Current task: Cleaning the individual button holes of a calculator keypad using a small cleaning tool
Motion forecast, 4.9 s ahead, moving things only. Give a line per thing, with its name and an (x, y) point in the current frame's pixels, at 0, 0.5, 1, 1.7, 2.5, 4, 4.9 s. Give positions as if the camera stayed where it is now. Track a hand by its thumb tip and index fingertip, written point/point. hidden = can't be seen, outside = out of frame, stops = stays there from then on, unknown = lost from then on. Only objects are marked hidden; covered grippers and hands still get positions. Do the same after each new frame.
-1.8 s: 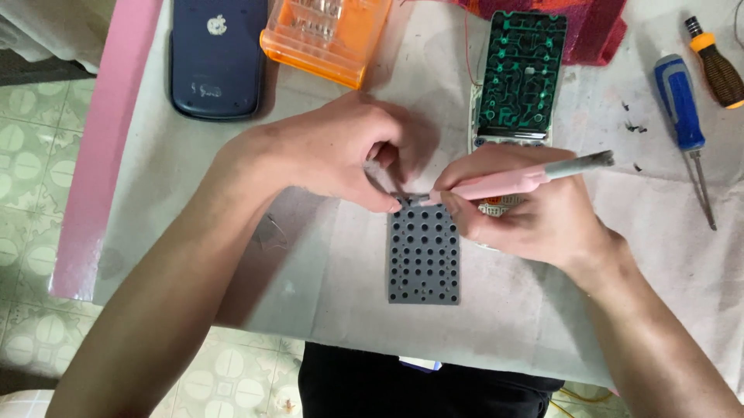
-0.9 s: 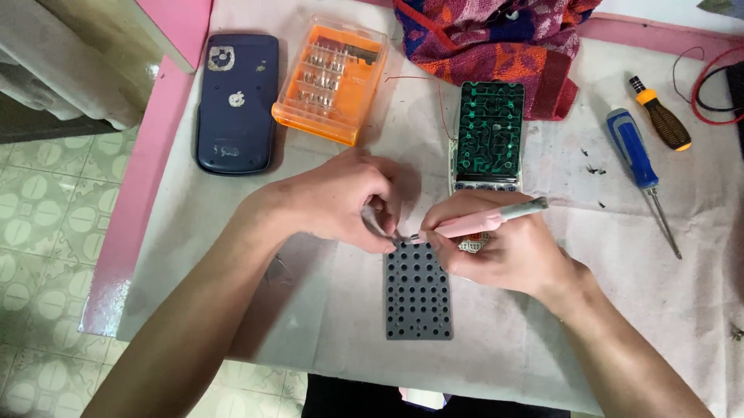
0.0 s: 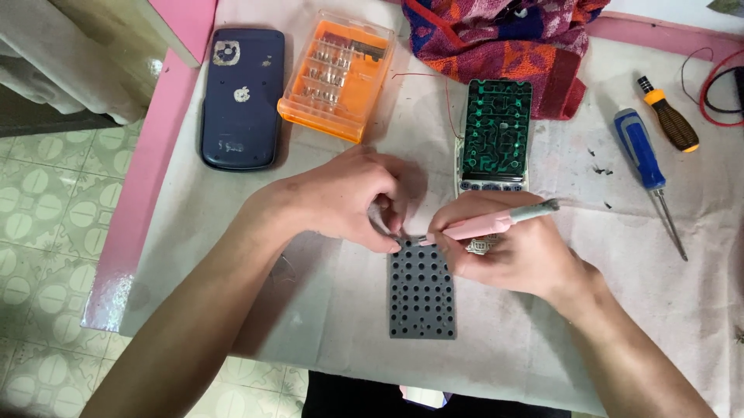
pink pen-shaped cleaning tool: (488, 223) (480, 225) (499, 201) (510, 179) (475, 221) (480, 221) (482, 217)
left hand: (391, 247)/(385, 237) (398, 247)/(394, 233) (406, 250)/(405, 222) (400, 279)/(397, 256) (404, 282)/(396, 246) (406, 283)/(408, 250) (407, 283)/(407, 251)
right hand: (443, 233)/(437, 238) (440, 238)/(432, 239) (451, 226)/(451, 216) (452, 218)/(467, 218) (431, 234)/(434, 235) (441, 232)/(444, 235) (443, 228)/(445, 229)

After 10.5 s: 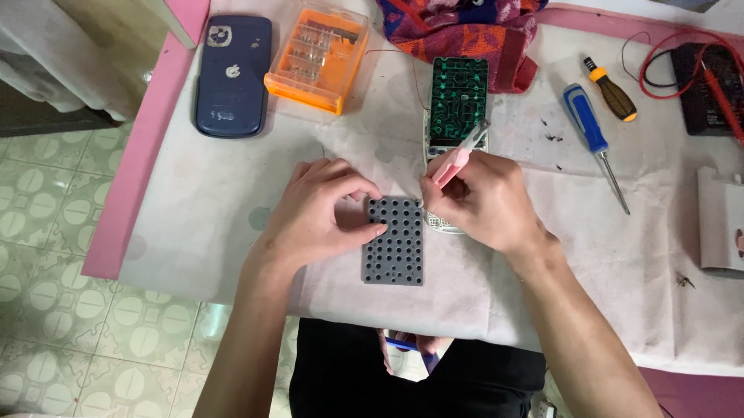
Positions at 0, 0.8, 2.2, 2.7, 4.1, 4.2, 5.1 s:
right hand: (421, 177)/(427, 182) (417, 178)/(426, 183) (419, 172)/(429, 179) (418, 184)/(432, 194) (416, 188)/(433, 198) (422, 183)/(434, 194) (422, 182)/(430, 189)

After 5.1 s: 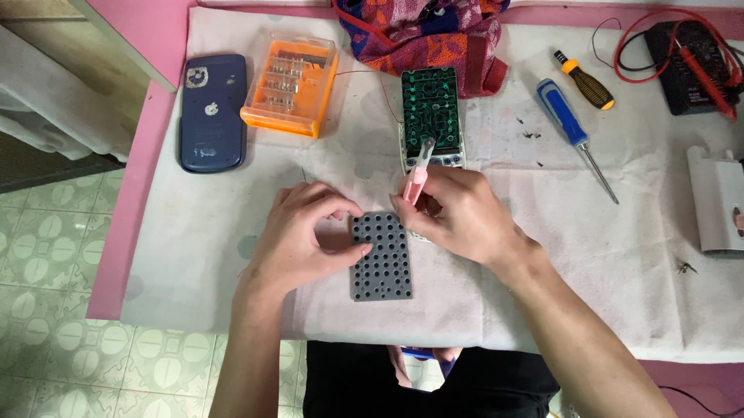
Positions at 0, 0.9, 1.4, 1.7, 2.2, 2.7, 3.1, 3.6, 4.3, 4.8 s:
pink pen-shaped cleaning tool: (416, 180) (419, 189) (414, 195) (416, 193) (418, 193) (419, 194) (419, 194) (420, 193) (427, 192) (413, 197)
right hand: (399, 196)/(408, 203) (394, 204)/(399, 203) (384, 208)/(396, 209) (389, 210)/(399, 211) (392, 207)/(407, 208) (389, 212)/(399, 212) (387, 210)/(401, 212) (392, 207)/(404, 210) (393, 206)/(393, 206) (380, 211)/(388, 214)

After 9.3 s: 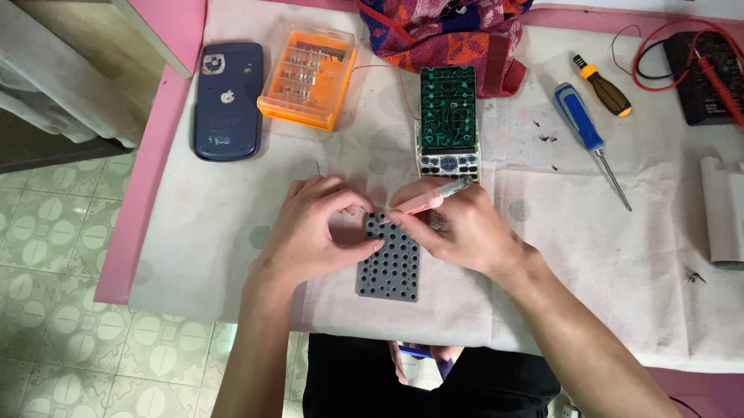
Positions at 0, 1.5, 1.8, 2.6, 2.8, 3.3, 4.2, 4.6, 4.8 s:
pink pen-shaped cleaning tool: (428, 200) (427, 201) (426, 202) (421, 204) (422, 201) (432, 197) (418, 212) stops
left hand: (377, 247)/(370, 215) (376, 247)/(370, 214) (376, 248)/(371, 214) (377, 246)/(372, 215) (377, 246)/(372, 212) (378, 247)/(372, 214) (378, 245)/(371, 214) (363, 234)/(356, 223) (364, 233)/(356, 227)

